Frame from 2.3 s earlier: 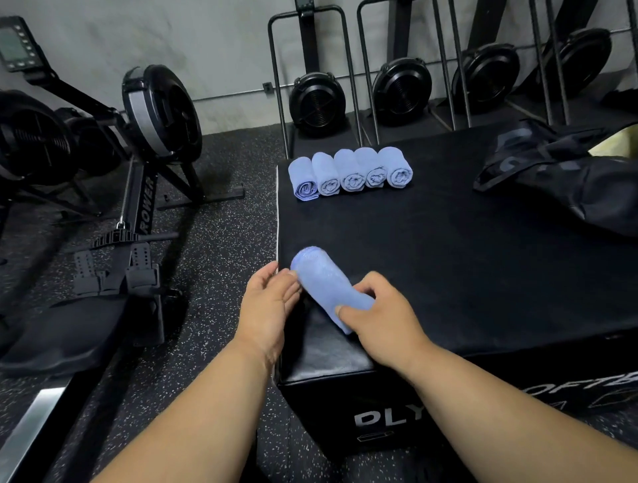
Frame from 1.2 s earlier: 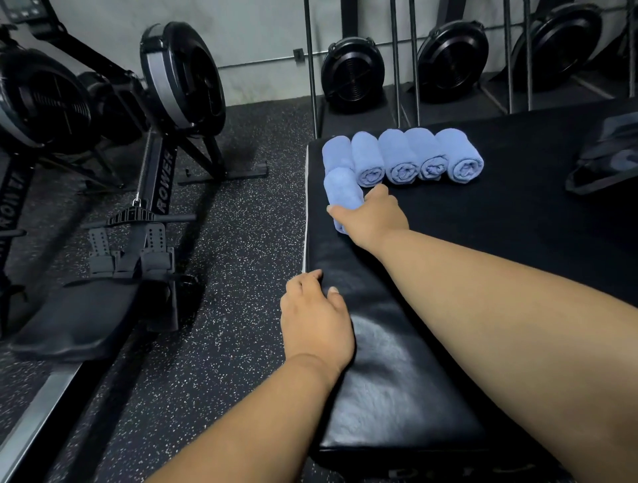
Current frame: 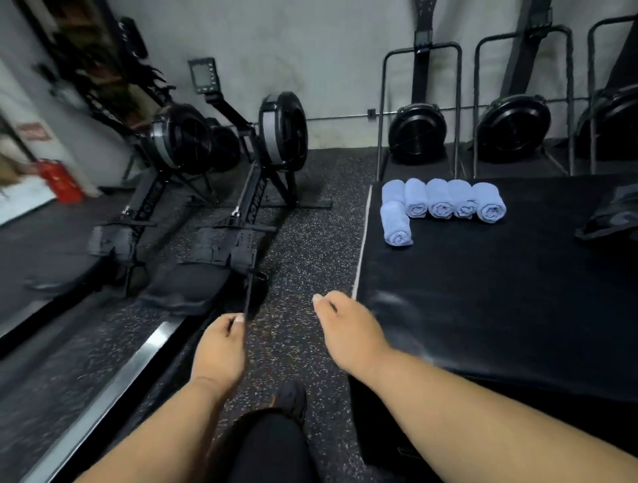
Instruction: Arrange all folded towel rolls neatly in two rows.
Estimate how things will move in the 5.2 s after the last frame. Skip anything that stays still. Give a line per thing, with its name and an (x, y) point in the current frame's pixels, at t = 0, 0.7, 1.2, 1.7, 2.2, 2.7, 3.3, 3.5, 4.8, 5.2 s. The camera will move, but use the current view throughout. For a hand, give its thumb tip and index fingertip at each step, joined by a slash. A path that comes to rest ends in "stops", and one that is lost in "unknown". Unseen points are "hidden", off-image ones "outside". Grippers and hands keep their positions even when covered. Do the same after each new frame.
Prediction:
light blue Yoga Fitness towel: hidden outside outside outside outside (340, 345) (517, 334) (516, 339) (457, 279) (453, 259)
left hand: (240, 317)/(246, 320) outside outside outside outside (292, 242)/(312, 254) (454, 271)/(463, 275) (428, 250)/(437, 256) (342, 165)/(354, 165) (312, 131)/(330, 145)
right hand: (317, 293)/(326, 321) outside outside outside (28, 394)/(33, 412) (341, 259)/(333, 270) (594, 230)/(627, 249) outside/(632, 251) outside outside

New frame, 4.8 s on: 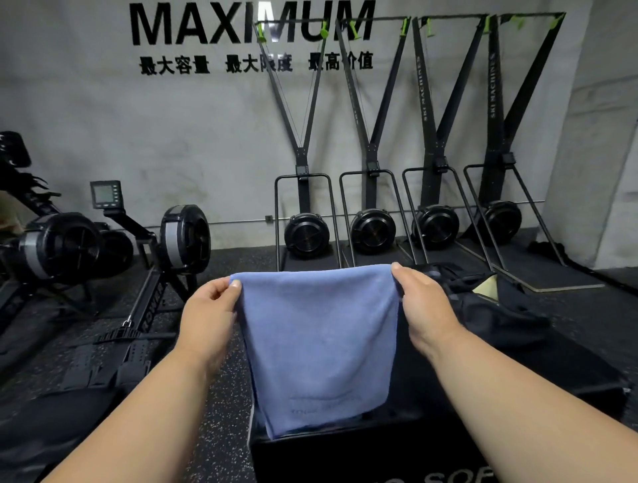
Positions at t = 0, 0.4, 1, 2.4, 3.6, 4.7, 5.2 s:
light blue Yoga Fitness towel: (319, 347) (312, 334) (312, 332) (337, 374) (331, 369) (333, 373) (339, 380)
left hand: (238, 281)/(246, 280) (217, 264)/(229, 271) (224, 249)/(232, 258) (274, 414)/(274, 407) (280, 401)/(276, 407) (279, 411)/(275, 419) (291, 420)/(282, 426)
right hand: (393, 269)/(381, 280) (387, 251)/(390, 271) (382, 258)/(372, 245) (388, 408)/(383, 388) (386, 391)/(381, 373) (380, 392)/(376, 387) (396, 425)/(403, 421)

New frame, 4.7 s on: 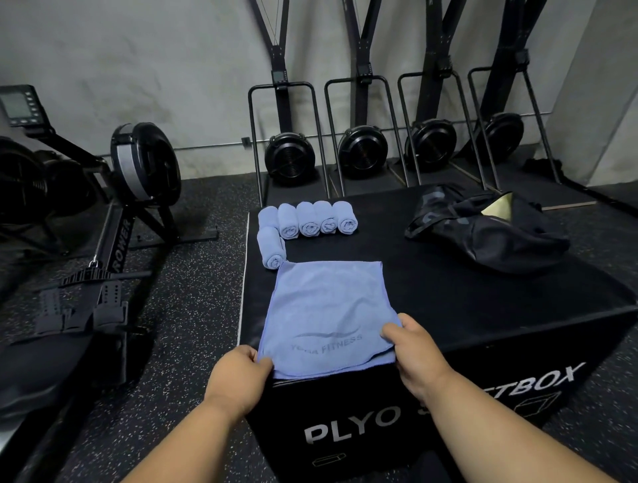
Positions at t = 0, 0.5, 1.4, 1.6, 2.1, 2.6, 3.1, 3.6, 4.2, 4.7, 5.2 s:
light blue Yoga Fitness towel: (327, 317) (333, 324) (334, 328) (334, 328) (336, 327) (336, 327) (336, 309) (327, 230) (333, 299) (333, 314) (362, 299)
left hand: (265, 361)/(261, 369) (280, 369)/(270, 377) (276, 380)/(252, 392) (269, 386)/(252, 399) (270, 370)/(260, 388) (272, 373)/(263, 381) (265, 323)/(267, 292) (270, 179)/(273, 166) (281, 344)/(282, 337) (265, 360)/(266, 342) (402, 349)/(405, 321)
right hand: (382, 335)/(377, 330) (399, 368)/(408, 364) (399, 374)/(402, 371) (403, 370)/(402, 368) (406, 375)/(409, 372) (407, 375)/(413, 367) (404, 317)/(396, 319) (377, 180)/(368, 166) (407, 338)/(396, 333) (407, 360)/(396, 347) (400, 347)/(401, 334)

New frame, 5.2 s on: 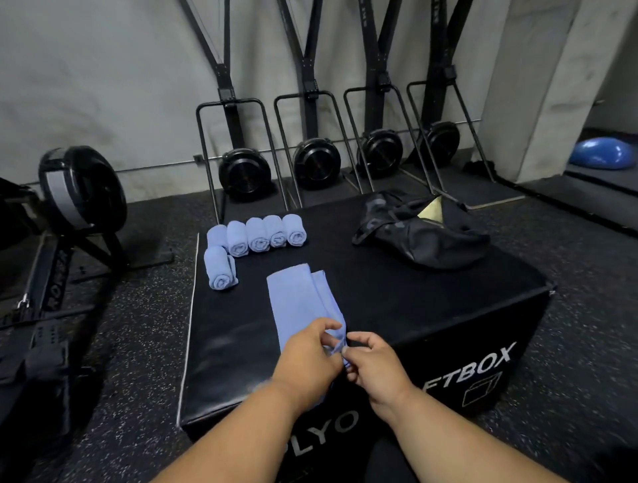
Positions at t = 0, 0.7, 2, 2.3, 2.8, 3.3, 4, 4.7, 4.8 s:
light blue Yoga Fitness towel: (303, 311) (311, 315) (352, 330) (352, 329) (352, 322) (357, 327) (330, 284) (322, 319) (321, 320)
left hand: (342, 354)/(343, 327) (335, 376)/(342, 346) (305, 280)/(297, 288) (305, 281)/(299, 290) (313, 265)/(310, 273) (313, 280)/(299, 288) (250, 257)/(247, 247) (327, 392)/(319, 350) (329, 400)/(326, 356)
right hand: (343, 352)/(344, 340) (345, 345)/(343, 347) (412, 329)/(402, 319) (412, 328)/(400, 317) (417, 328)/(406, 314) (415, 324)/(412, 311) (325, 338)/(315, 328) (363, 351)/(370, 333) (363, 355)/(367, 334)

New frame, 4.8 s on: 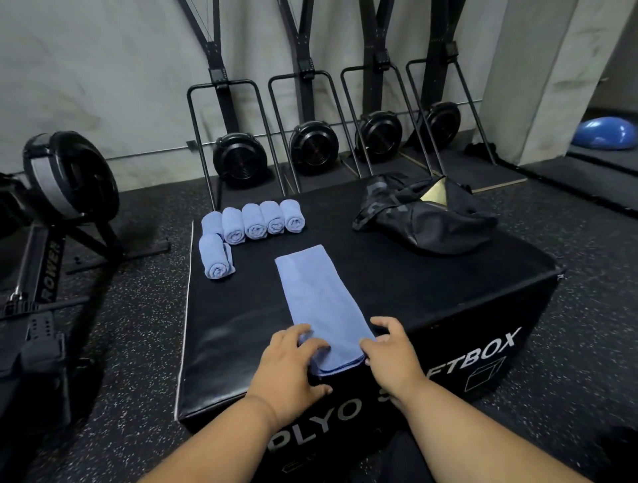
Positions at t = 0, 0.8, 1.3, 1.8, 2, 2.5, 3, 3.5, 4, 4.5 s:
light blue Yoga Fitness towel: (321, 309) (320, 303) (304, 319) (303, 320) (303, 319) (304, 319) (304, 313) (302, 312) (299, 312) (289, 327)
left hand: (331, 390)/(327, 346) (298, 353)/(301, 348) (273, 377)/(273, 380) (273, 357)/(266, 359) (271, 369)/(274, 370) (288, 377)/(287, 368) (287, 344)/(285, 349) (283, 349)/(284, 353) (286, 365)/(286, 344) (274, 357)/(273, 362)
right hand: (366, 344)/(369, 323) (358, 359)/(344, 340) (319, 376)/(329, 381) (325, 365)/(340, 381) (326, 364)/(333, 376) (328, 362)/(340, 367) (316, 352)/(319, 356) (319, 342)/(321, 337) (312, 345)/(314, 345) (314, 350)/(310, 341)

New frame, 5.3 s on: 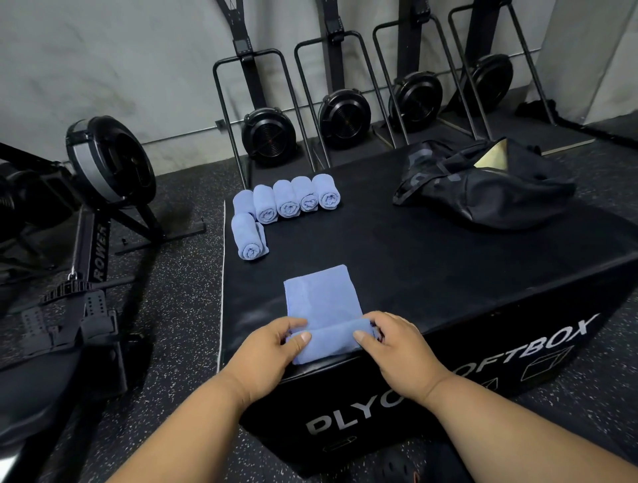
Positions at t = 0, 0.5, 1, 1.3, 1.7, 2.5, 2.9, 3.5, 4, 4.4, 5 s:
rolled light blue towel: (249, 236) (249, 236) (249, 236) (249, 236) (249, 236) (249, 236) (249, 236) (249, 236) (249, 236) (249, 236) (223, 251)
light blue Yoga Fitness towel: (325, 317) (322, 318) (317, 320) (317, 327) (317, 321) (317, 321) (318, 317) (309, 271) (276, 227) (268, 228) (264, 228)
left hand: (308, 335)/(309, 330) (311, 343)/(307, 347) (310, 356)/(301, 322) (300, 334)/(299, 342) (301, 323)/(296, 318) (289, 305)/(292, 313) (299, 323)/(290, 303) (259, 303)/(249, 297) (253, 305)/(243, 298) (252, 305)/(244, 298) (200, 248)/(211, 260)
right hand: (358, 331)/(359, 329) (356, 323)/(355, 312) (347, 328)/(355, 331) (347, 316)/(350, 321) (339, 320)/(357, 332) (332, 316)/(344, 313) (340, 319)/(342, 306) (320, 278)/(330, 280) (273, 229)/(291, 233) (264, 233)/(283, 239) (259, 235)/(282, 235)

